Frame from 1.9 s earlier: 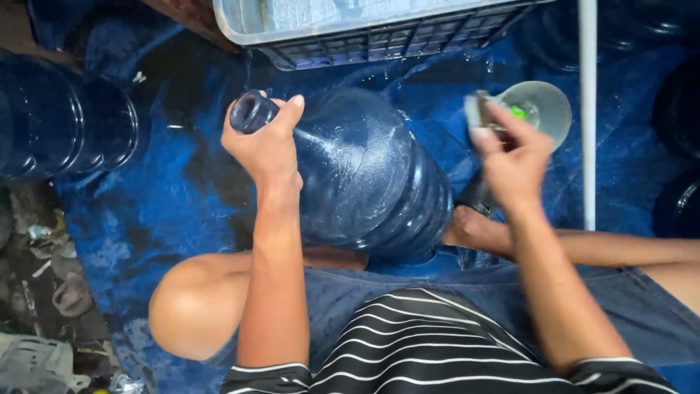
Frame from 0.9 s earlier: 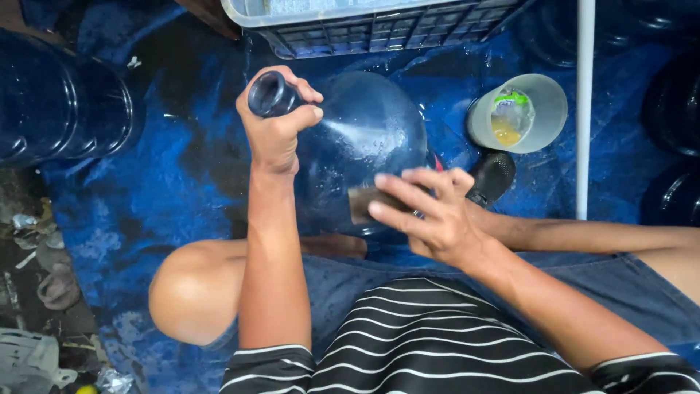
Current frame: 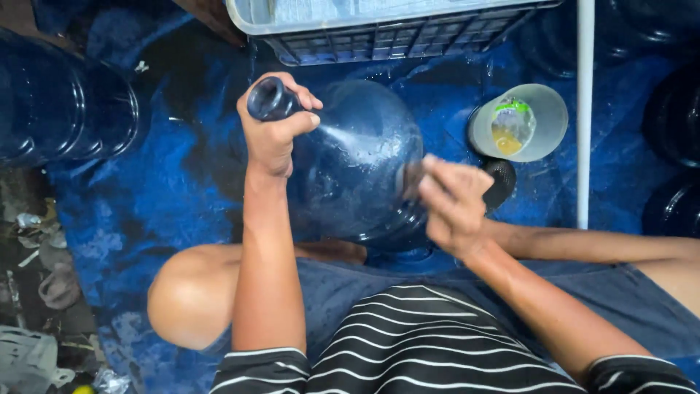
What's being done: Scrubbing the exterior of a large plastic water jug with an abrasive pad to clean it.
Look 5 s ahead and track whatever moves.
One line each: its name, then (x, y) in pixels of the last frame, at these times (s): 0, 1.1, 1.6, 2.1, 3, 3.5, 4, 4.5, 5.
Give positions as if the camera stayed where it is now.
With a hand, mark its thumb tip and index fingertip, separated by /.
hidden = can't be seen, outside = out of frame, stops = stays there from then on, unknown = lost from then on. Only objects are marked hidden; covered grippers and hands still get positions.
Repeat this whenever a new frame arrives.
large blue plastic water jug: (350, 161) (354, 155) (354, 157) (353, 164) (361, 166) (355, 158) (359, 164) (361, 167) (367, 175)
small brown scrubbing pad: (413, 180) (358, 208) (391, 216) (431, 171) (404, 122) (392, 204) (425, 172) (427, 136) (392, 112)
left hand: (319, 115)/(302, 93) (323, 113)/(306, 89) (318, 116)/(303, 91) (324, 142)/(303, 111) (336, 141)/(319, 110) (321, 132)/(301, 101) (330, 142)/(312, 108) (316, 117)/(284, 85) (329, 115)/(308, 93)
right hand: (437, 197)/(423, 182) (384, 235)/(362, 212) (413, 230)/(394, 223) (451, 189)/(436, 172) (438, 146)/(408, 126) (417, 219)/(390, 212) (445, 194)/(428, 175) (451, 155)/(431, 135) (431, 131)/(393, 113)

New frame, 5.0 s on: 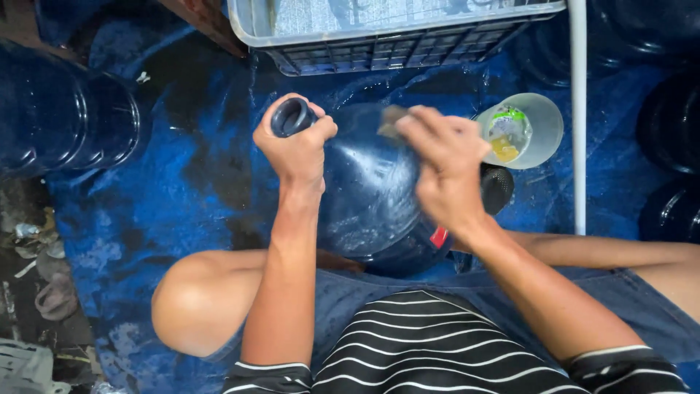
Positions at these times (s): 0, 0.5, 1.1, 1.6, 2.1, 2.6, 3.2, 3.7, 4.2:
large blue plastic water jug: (370, 184) (356, 180) (349, 178) (355, 176) (356, 171) (356, 170) (351, 168) stops
small brown scrubbing pad: (394, 123) (371, 159) (421, 174) (416, 154) (371, 189) (414, 165) (353, 179) (411, 202) (427, 160)
left hand: (331, 126)/(311, 105) (320, 132)/(297, 106) (312, 130)/(291, 103) (324, 138)/(301, 110) (325, 152)/(309, 126) (328, 154)/(310, 129) (333, 153)/(316, 129) (314, 152)/(292, 125) (318, 153)/(298, 125)
right hand: (432, 141)/(395, 124) (415, 177)/(368, 163) (430, 192)/(424, 177) (440, 183)/(421, 157) (419, 210)/(372, 193) (451, 185)/(421, 160) (401, 198)/(355, 180) (428, 217)/(413, 205) (431, 181)/(432, 164)

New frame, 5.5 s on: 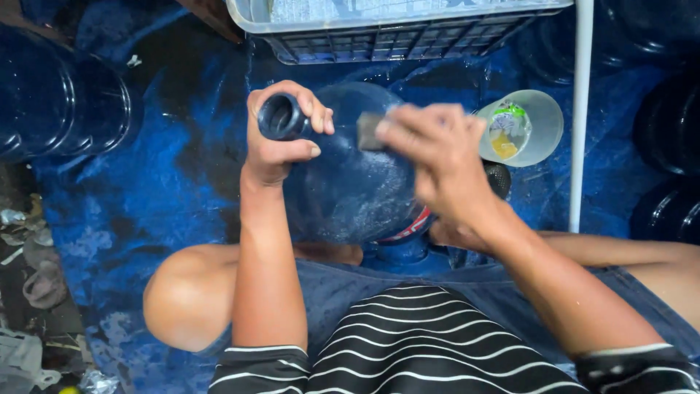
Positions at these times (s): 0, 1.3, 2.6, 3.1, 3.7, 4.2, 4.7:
large blue plastic water jug: (352, 164) (360, 160) (355, 156) (350, 160) (373, 165) (362, 157) (352, 152)
small brown scrubbing pad: (373, 131) (426, 116) (418, 158) (389, 209) (429, 143) (379, 171) (416, 190)
left hand: (329, 147)/(312, 119) (326, 148)/(310, 121) (315, 110)/(302, 87) (303, 102)/(277, 87) (365, 145)/(346, 118) (348, 140)/(326, 113) (326, 136)/(302, 107)
right hand: (428, 150)/(378, 132) (439, 136)/(434, 110) (422, 190)/(426, 166) (402, 221)/(386, 215) (458, 170)/(435, 142) (417, 198)/(381, 174) (423, 202)/(420, 192)

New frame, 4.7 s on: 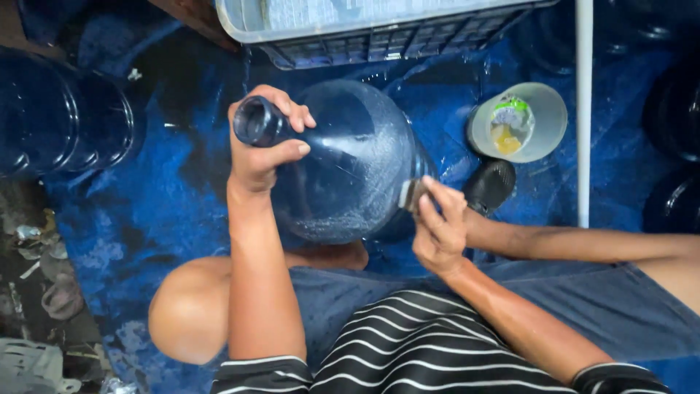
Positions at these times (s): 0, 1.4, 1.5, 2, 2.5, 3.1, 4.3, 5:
large blue plastic water jug: (345, 161) (350, 166) (353, 167) (360, 166) (352, 162) (357, 166) (375, 148) (364, 148)
small brown scrubbing pad: (412, 195) (368, 162) (386, 164) (420, 113) (401, 156) (397, 99) (510, 118) (488, 119)
left hand: (318, 146)/(292, 118) (328, 152)/(310, 125) (329, 152)/(312, 124) (331, 153)/(314, 124) (327, 151)/(316, 121) (334, 157)/(316, 126) (332, 118)/(299, 94) (268, 106)/(235, 138)
right hand: (420, 206)/(415, 197) (420, 173)/(366, 164) (433, 177)/(388, 168) (435, 134)/(428, 103) (439, 173)/(406, 154) (423, 122)/(395, 91) (512, 132)/(512, 109) (495, 131)/(502, 104)

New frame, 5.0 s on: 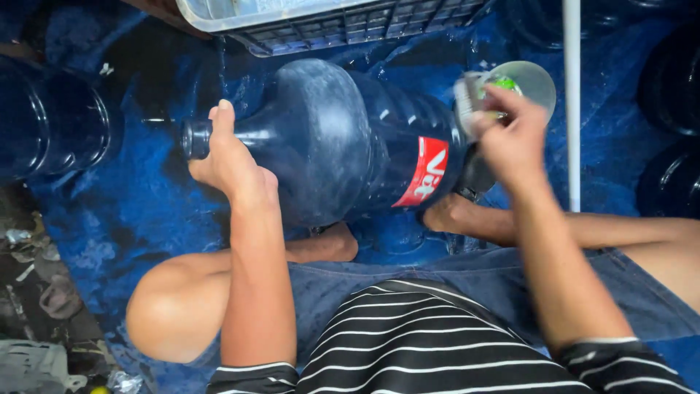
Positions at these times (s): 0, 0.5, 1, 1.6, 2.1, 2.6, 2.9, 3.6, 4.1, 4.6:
large blue plastic water jug: (339, 142) (337, 138) (330, 132) (325, 131) (322, 133) (324, 134) (327, 131) (332, 138) stops
small brown scrubbing pad: (470, 104) (395, 147) (380, 130) (371, 162) (348, 195) (363, 158) (364, 150) (378, 147) (389, 114) (421, 127)
left hand: (230, 104)/(202, 139) (221, 92)/(190, 152) (225, 89)/(187, 136) (212, 101)/(186, 152) (210, 104)/(184, 155) (213, 107)/(187, 155) (221, 102)/(185, 150) (229, 92)/(185, 140) (224, 98)/(180, 151) (222, 114)/(188, 160)
right hand: (478, 117)/(484, 87) (388, 176)/(393, 146) (374, 160)/(379, 128) (382, 187)/(373, 167) (367, 213)/(345, 205) (383, 188)/(369, 163) (388, 184)/(369, 157) (396, 180)/(375, 148) (406, 145)/(392, 108) (421, 160)/(420, 129)

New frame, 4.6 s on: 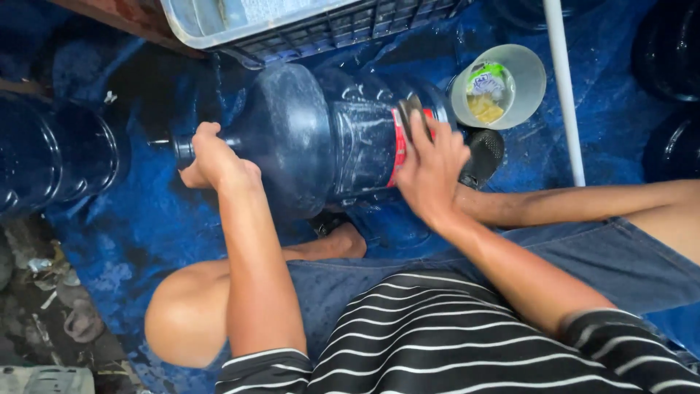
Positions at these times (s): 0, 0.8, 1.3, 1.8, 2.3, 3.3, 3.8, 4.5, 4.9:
large blue plastic water jug: (323, 139) (325, 141) (322, 137) (324, 137) (325, 134) (338, 143) (323, 119) (325, 121) (322, 131)
small brown scrubbing pad: (411, 116) (427, 109) (421, 152) (401, 164) (372, 163) (384, 121) (385, 137) (372, 116) (383, 114)
left hand: (219, 121)/(190, 170) (225, 116)/(189, 169) (214, 123)/(192, 167) (218, 120)/(193, 166) (218, 123)/(197, 161) (249, 114)/(212, 124) (250, 115)/(202, 107) (246, 115)/(202, 105) (255, 123)/(212, 107)
right hand: (415, 148)/(410, 117) (429, 139)/(427, 105) (414, 170)/(419, 150) (406, 180)/(389, 164) (386, 177)/(377, 150) (380, 149)/(383, 118) (380, 166)/(388, 131) (383, 147)/(380, 122) (397, 139)/(390, 114)

